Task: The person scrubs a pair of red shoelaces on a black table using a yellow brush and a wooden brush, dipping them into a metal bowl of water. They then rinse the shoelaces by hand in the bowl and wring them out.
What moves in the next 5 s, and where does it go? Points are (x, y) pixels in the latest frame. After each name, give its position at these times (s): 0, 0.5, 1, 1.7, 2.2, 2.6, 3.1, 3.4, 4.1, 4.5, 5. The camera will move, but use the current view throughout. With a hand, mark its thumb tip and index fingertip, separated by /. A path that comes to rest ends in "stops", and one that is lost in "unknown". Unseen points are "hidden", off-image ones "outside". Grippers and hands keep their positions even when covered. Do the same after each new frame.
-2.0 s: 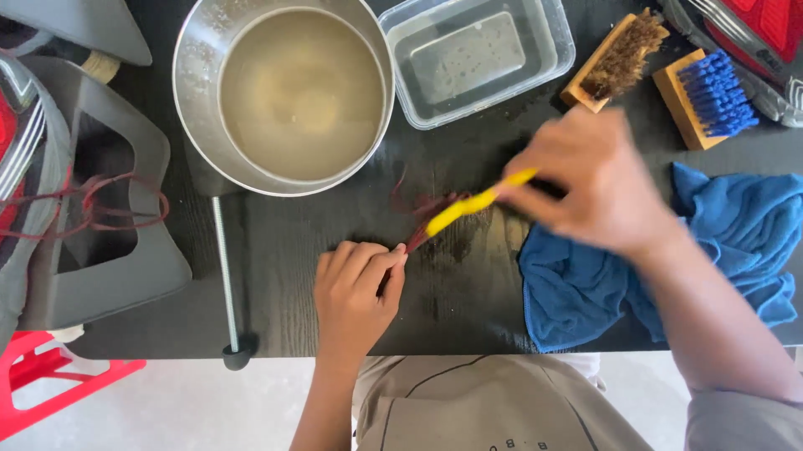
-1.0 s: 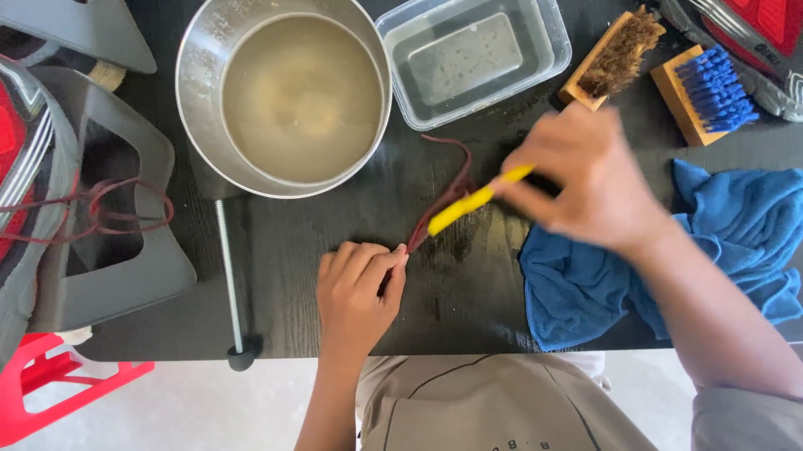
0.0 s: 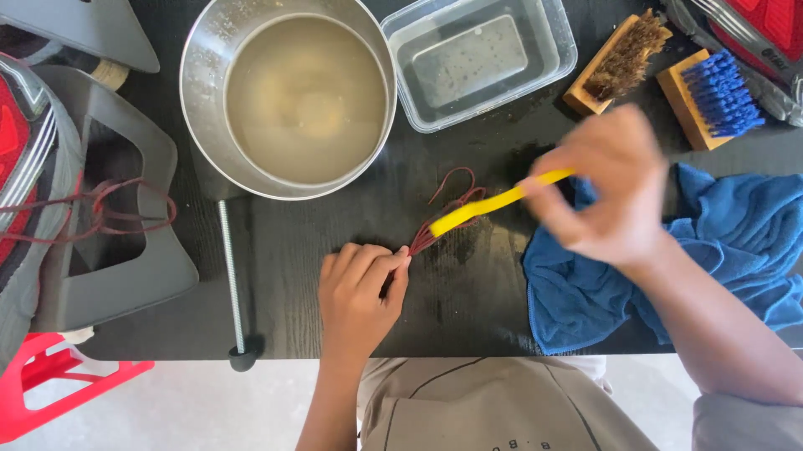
yellow cleaning brush: (508, 197) (566, 159) (616, 127) (504, 208) (483, 220) (502, 214) (531, 193) (603, 89) (487, 228) (554, 163) (539, 178)
right hand: (530, 176)/(541, 183) (598, 138)/(594, 141) (664, 98)/(655, 117) (507, 197)/(524, 188) (479, 206)/(503, 203) (524, 181)/(537, 184) (569, 155)/(572, 177) (639, 62)/(656, 79) (511, 198)/(524, 195) (595, 136)/(597, 154) (569, 146)/(569, 156)

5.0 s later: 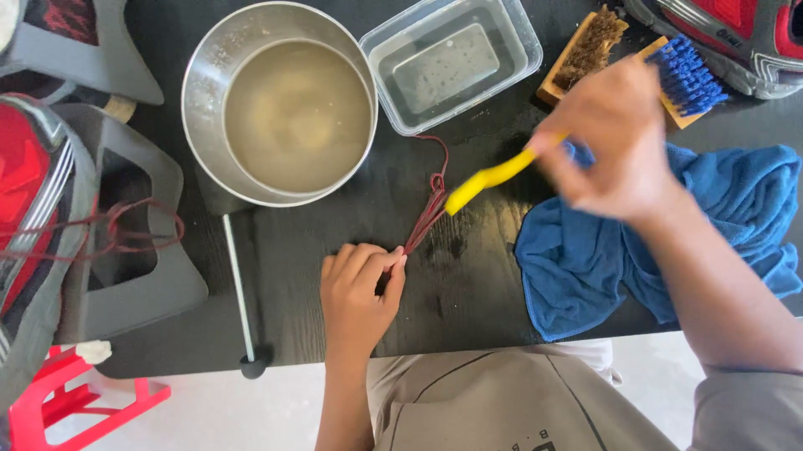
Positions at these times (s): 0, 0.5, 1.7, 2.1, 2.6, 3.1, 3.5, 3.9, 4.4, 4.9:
yellow cleaning brush: (514, 165) (501, 176) (504, 162) (540, 108) (528, 125) (529, 119) (504, 151) (464, 210) (460, 212) (482, 186)
left hand: (398, 256)/(400, 261) (400, 264)/(400, 264) (395, 260)/(391, 274) (397, 257)/(391, 273) (397, 256)/(392, 272) (398, 257)/(394, 272) stops
right hand: (538, 133)/(540, 143) (521, 149)/(532, 152) (532, 140)/(536, 142) (552, 90)/(582, 92) (537, 111)/(553, 118) (543, 101)/(559, 102) (511, 138)/(521, 135) (468, 193)/(482, 198) (461, 203)/(471, 194) (488, 175)/(498, 167)

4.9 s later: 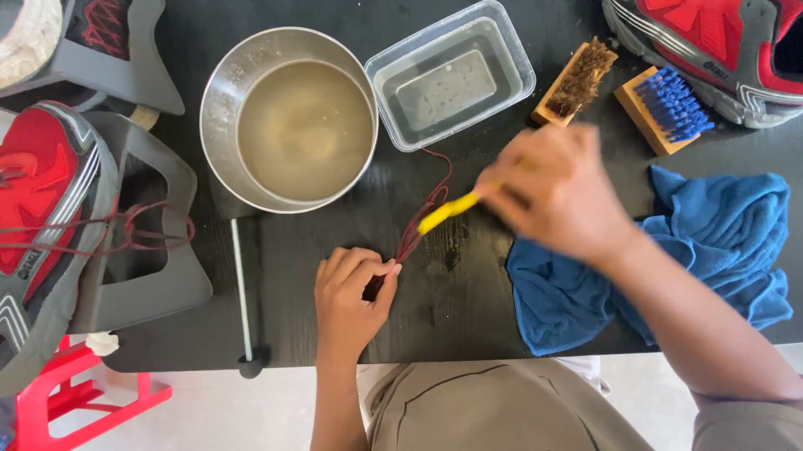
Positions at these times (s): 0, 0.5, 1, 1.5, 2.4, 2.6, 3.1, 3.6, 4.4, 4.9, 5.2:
yellow cleaning brush: (472, 199) (510, 235) (442, 278) (455, 272) (479, 201) (471, 203) (470, 206) (545, 123) (461, 219) (473, 197) (487, 186)
dark red shoelace: (417, 227) (442, 248) (428, 266) (429, 257) (424, 245) (417, 251) (414, 239) (427, 239) (420, 224) (416, 230) (420, 235)
left hand: (395, 265)/(391, 276) (408, 277)/(407, 286) (409, 277)/(409, 277) (404, 270)/(407, 269) (397, 269)/(397, 274) (397, 270)/(397, 273) (395, 270)/(396, 275) (399, 275)/(400, 277) (399, 268)/(398, 275) stops
right hand: (477, 188)/(487, 182) (471, 210)/(490, 177) (450, 253)/(429, 247) (443, 254)/(442, 248) (479, 187)/(489, 186) (467, 194)/(480, 184) (470, 193)/(482, 192) (554, 107)/(575, 112) (457, 213)/(470, 200) (472, 192)/(481, 177) (490, 172)/(507, 166)

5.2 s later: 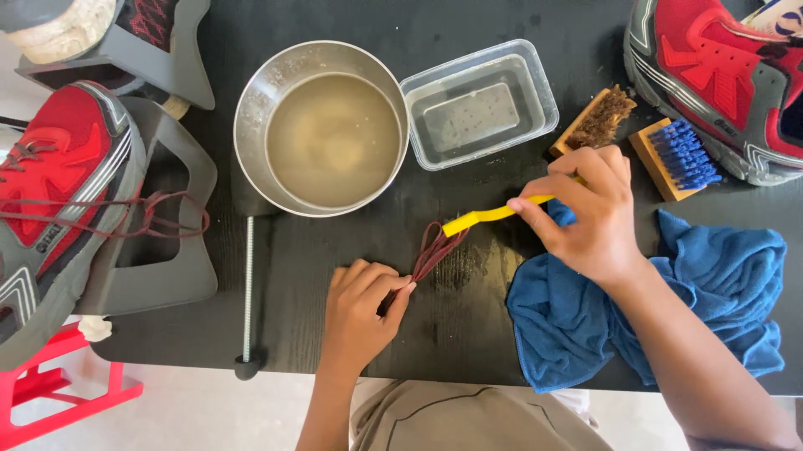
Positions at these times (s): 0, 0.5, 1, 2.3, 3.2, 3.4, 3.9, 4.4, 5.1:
yellow cleaning brush: (504, 212) (474, 250) (476, 246) (499, 226) (631, 129) (630, 119) (494, 236) (540, 226) (469, 299)
left hand: (408, 282)/(408, 289) (410, 281)/(411, 285) (409, 282)/(408, 289) (409, 284)/(410, 289) (409, 286)/(408, 293) (408, 285)/(409, 290) (407, 290)/(409, 279) (404, 287)/(409, 289) (428, 299)/(427, 262)
right hand: (509, 198)/(525, 195) (477, 232)/(497, 235) (474, 244)/(490, 237) (502, 209)/(518, 217) (680, 117)/(649, 153) (665, 136)/(629, 154) (488, 200)/(487, 181) (500, 201)/(503, 196) (450, 286)/(426, 244)

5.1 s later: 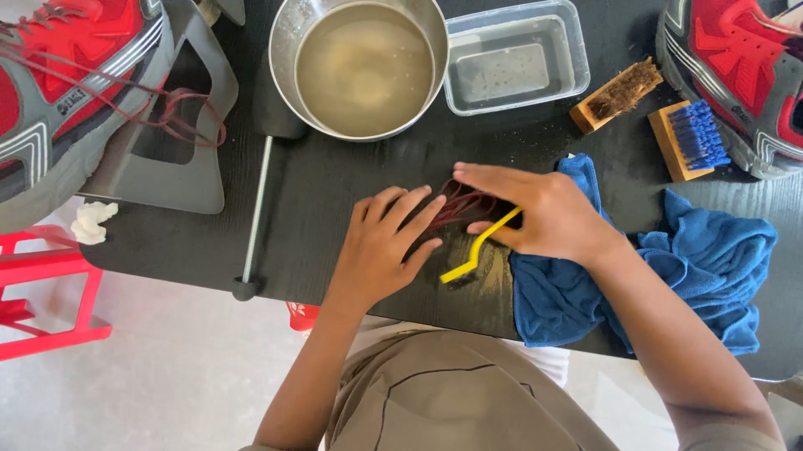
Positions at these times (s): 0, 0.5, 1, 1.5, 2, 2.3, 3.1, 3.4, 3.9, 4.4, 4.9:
yellow cleaning brush: (486, 236) (491, 220) (398, 92) (405, 80) (414, 79) (415, 83) (451, 83) (563, 64) (570, 99) (574, 94) (568, 100)
left hand: (440, 239)/(446, 201) (438, 242)/(433, 208) (373, 173)/(360, 129) (357, 172)/(348, 129) (351, 170)/(345, 129) (346, 176)/(343, 133) (462, 200)/(480, 188) (504, 169)/(510, 152) (489, 183)/(490, 151) (482, 180)/(479, 151) (491, 175)/(487, 130)
right hand: (467, 222)/(451, 176) (473, 209)/(463, 170) (450, 72)/(443, 74) (436, 56)/(439, 67) (447, 59)/(449, 68) (447, 63)/(447, 65) (481, 97)/(479, 91) (572, 99)/(578, 78) (583, 120)/(587, 102) (593, 115)/(596, 95) (586, 118)/(585, 103)

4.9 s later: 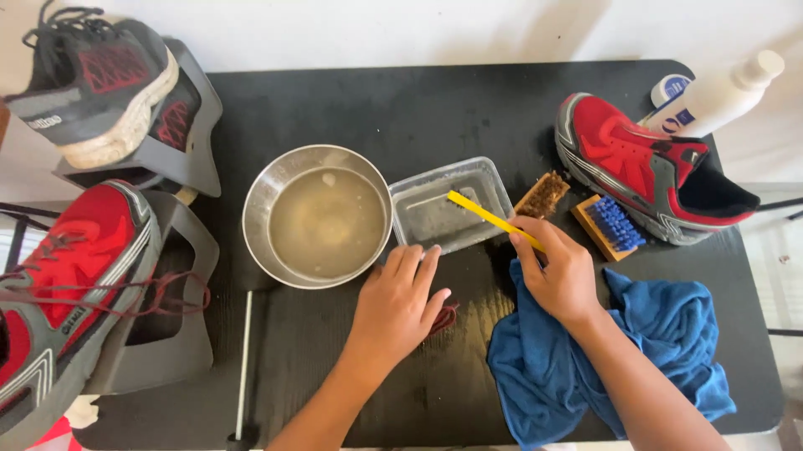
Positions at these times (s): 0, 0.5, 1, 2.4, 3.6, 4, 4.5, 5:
yellow cleaning brush: (494, 220) (498, 220) (502, 222) (533, 231) (478, 288) (477, 287) (477, 306) (471, 288)
dark red shoelace: (443, 319) (443, 319) (443, 319) (454, 317) (417, 324) (415, 325) (425, 321) (420, 333)
left hand: (447, 291)/(435, 254) (443, 286)/(431, 254) (445, 290)/(436, 260) (420, 323)/(419, 317) (405, 339)/(403, 343) (409, 343)/(402, 325) (434, 353)/(424, 313) (429, 355)/(412, 325)
right hand: (513, 233)/(508, 221) (519, 236)/(515, 220) (520, 235)/(515, 225) (563, 241)/(548, 239) (496, 273)/(508, 300) (495, 270)/(523, 297) (486, 292)/(503, 303) (488, 289)/(493, 292)

